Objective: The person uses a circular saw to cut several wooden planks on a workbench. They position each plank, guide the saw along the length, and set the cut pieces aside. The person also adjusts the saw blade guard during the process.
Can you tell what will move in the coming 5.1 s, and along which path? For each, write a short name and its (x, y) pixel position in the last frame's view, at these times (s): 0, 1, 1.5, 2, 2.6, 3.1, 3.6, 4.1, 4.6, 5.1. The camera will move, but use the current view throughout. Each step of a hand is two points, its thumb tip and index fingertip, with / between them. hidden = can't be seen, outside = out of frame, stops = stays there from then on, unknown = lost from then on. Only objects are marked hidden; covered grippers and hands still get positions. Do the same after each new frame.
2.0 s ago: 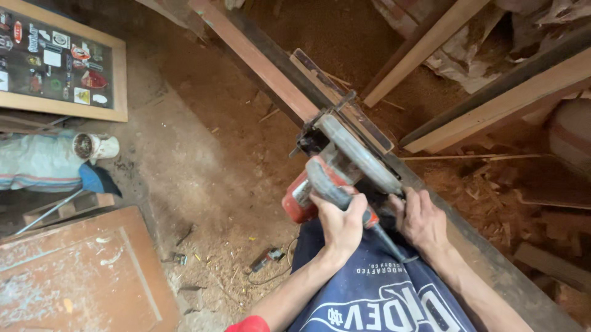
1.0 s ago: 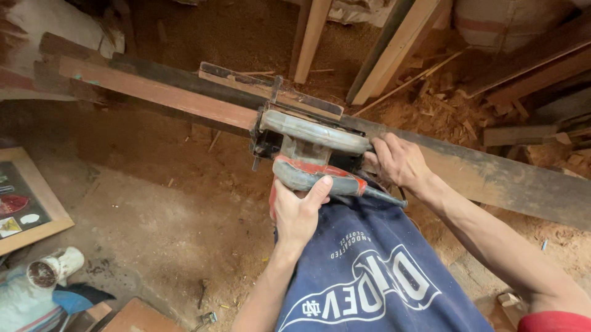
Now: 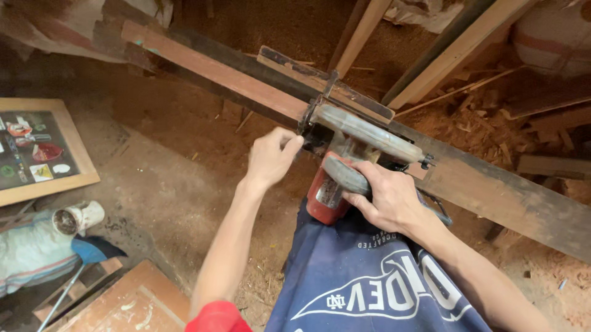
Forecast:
red and grey circular saw: (353, 152) (350, 152) (350, 151) (330, 150) (332, 144) (349, 132) (426, 178) (423, 191) (403, 188) (402, 189)
left hand: (306, 140)/(299, 148) (288, 143)/(300, 153) (293, 152)/(298, 156) (274, 145)/(278, 148) (282, 130)/(283, 135) (299, 132)/(299, 139) (364, 157)/(361, 162) (356, 177)/(358, 187) (339, 177)/(345, 182) (338, 178)/(341, 185)
right hand: (346, 196)/(349, 164) (345, 196)/(344, 164) (349, 190)/(343, 157) (326, 185)/(316, 148) (326, 179)/(315, 142) (338, 172)/(334, 138) (436, 232)/(425, 197) (442, 232)/(425, 198) (429, 228)/(415, 201) (430, 228)/(419, 207)

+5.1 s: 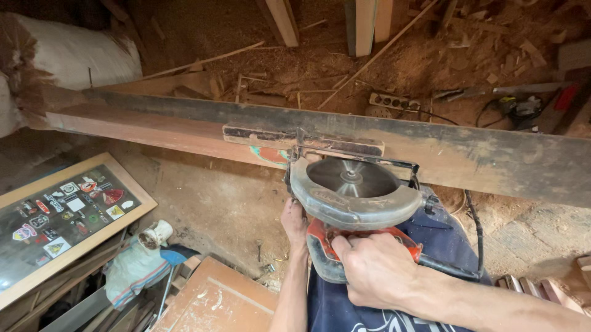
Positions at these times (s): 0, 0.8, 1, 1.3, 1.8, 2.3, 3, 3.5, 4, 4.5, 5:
red and grey circular saw: (351, 207) (354, 204) (353, 203) (353, 202) (351, 200) (348, 198) (346, 193) (361, 194) (366, 172) (345, 169) (348, 172)
left hand: (298, 200)/(305, 206) (300, 204)/(290, 198) (299, 196)/(292, 198) (294, 190)/(287, 197) (299, 193)/(289, 189) (293, 172)/(270, 155) (293, 172)/(283, 156) (308, 174)/(288, 154) (315, 161)/(304, 148) (312, 163)/(299, 150) (306, 160)/(260, 144)
right hand: (357, 274)/(346, 249) (358, 273)/(346, 248) (358, 273)/(344, 246) (359, 274)/(344, 244) (353, 269)/(334, 232) (351, 266)/(340, 240) (356, 260)/(341, 235) (381, 251)/(349, 211) (387, 228)/(380, 195) (370, 222)/(355, 191) (362, 233)/(341, 202)

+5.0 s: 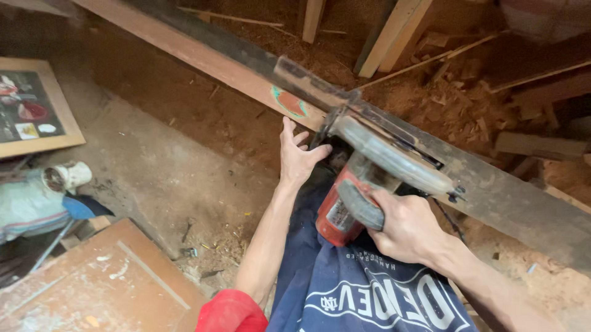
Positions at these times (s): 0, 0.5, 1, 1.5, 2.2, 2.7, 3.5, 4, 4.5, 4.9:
red and grey circular saw: (371, 172) (361, 170) (357, 172) (352, 173) (351, 171) (350, 171) (388, 199) (416, 207) (418, 214) (417, 212)
left hand: (329, 149)/(285, 118) (315, 147)/(284, 118) (312, 146)/(299, 123) (305, 144)/(292, 123) (304, 141)/(298, 123) (300, 146)/(281, 122) (349, 180)/(334, 182) (364, 174)/(375, 189) (369, 175)/(357, 184) (364, 172)/(358, 182)
right hand: (373, 226)/(366, 192) (363, 221)/(357, 198) (362, 220)/(348, 189) (353, 224)/(342, 198) (350, 223)/(337, 196) (350, 225)/(338, 198) (392, 262)/(381, 219) (415, 269)/(413, 234) (419, 270)/(417, 231) (416, 272)/(411, 230)

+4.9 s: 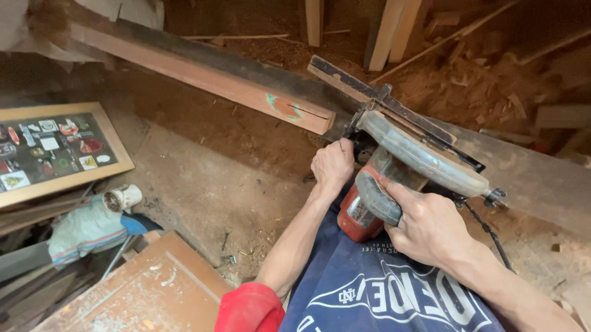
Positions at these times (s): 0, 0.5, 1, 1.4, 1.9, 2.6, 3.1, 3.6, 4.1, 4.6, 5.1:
red and grey circular saw: (397, 169) (387, 160) (385, 156) (381, 156) (379, 156) (320, 115) (299, 100) (297, 99) (294, 97) (300, 95) (357, 131)
left hand: (345, 139)/(344, 152) (338, 151)/(338, 155) (340, 150)/(339, 153) (338, 146)/(338, 147) (335, 144)/(334, 147) (283, 115)/(271, 114) (268, 102)/(264, 102) (269, 103)/(258, 97) (268, 95)/(278, 109) (254, 110)/(268, 121) (290, 132)/(293, 128)
right hand: (391, 224)/(383, 182) (383, 220)/(374, 186) (381, 215)/(371, 184) (380, 219)/(367, 183) (379, 217)/(366, 181) (321, 160)/(304, 132) (299, 141)/(284, 113) (298, 136)/(282, 110) (295, 137)/(288, 113) (314, 136)/(317, 113) (363, 180)/(366, 150)

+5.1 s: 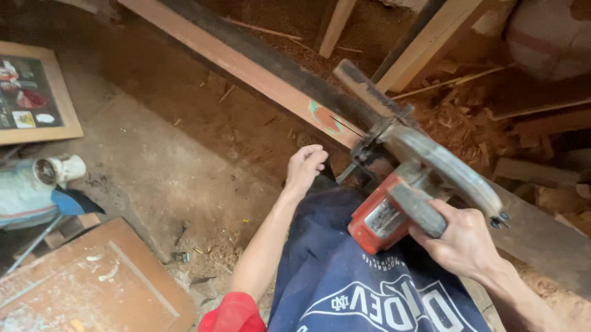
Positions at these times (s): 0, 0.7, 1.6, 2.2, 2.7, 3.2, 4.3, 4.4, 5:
red and grey circular saw: (414, 180) (381, 183) (372, 178) (374, 179) (373, 176) (370, 171) (362, 168) (361, 168) (351, 159)
left hand: (323, 153)/(321, 147) (342, 158)/(320, 130) (336, 151)/(308, 121) (336, 152)/(329, 144) (334, 149)/(326, 136) (331, 145)/(315, 128) (322, 140)/(316, 131) (320, 140)/(317, 133) (311, 135)/(309, 129)
right hand: (412, 231)/(417, 200) (382, 236)/(376, 202) (373, 226)/(376, 212) (376, 231)/(375, 206) (368, 228)/(373, 203) (371, 223)/(371, 199) (356, 213)/(356, 196) (356, 212)/(356, 196) (353, 205)/(353, 191)

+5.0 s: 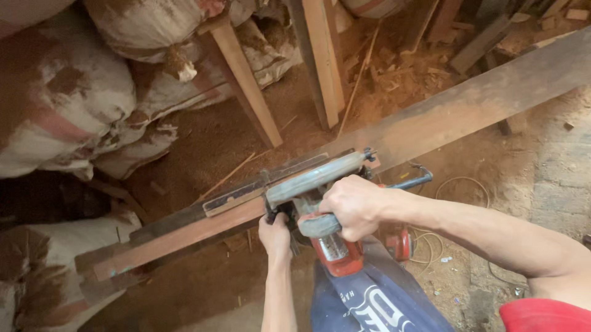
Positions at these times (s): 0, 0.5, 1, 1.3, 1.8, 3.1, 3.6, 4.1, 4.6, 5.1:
red and grey circular saw: (316, 198) (315, 198) (306, 200) (305, 196) (298, 193) (290, 198) (293, 198) (295, 200) (290, 199) (288, 202)
left hand: (282, 214)/(278, 211) (281, 213)/(259, 211) (275, 214)/(257, 211) (268, 209)/(240, 210) (263, 208)/(247, 208) (258, 214)/(254, 210) (258, 213)/(257, 212) (259, 214)/(258, 213) (255, 215)/(254, 214) (253, 218)/(254, 217)
right hand: (347, 228)/(336, 220) (345, 231)/(334, 223) (337, 233)/(322, 223) (331, 229)/(313, 219) (325, 224)/(312, 214) (324, 224)/(308, 214) (326, 225)/(310, 215) (327, 225)/(312, 217) (324, 228)/(307, 220) (322, 233)/(304, 222)

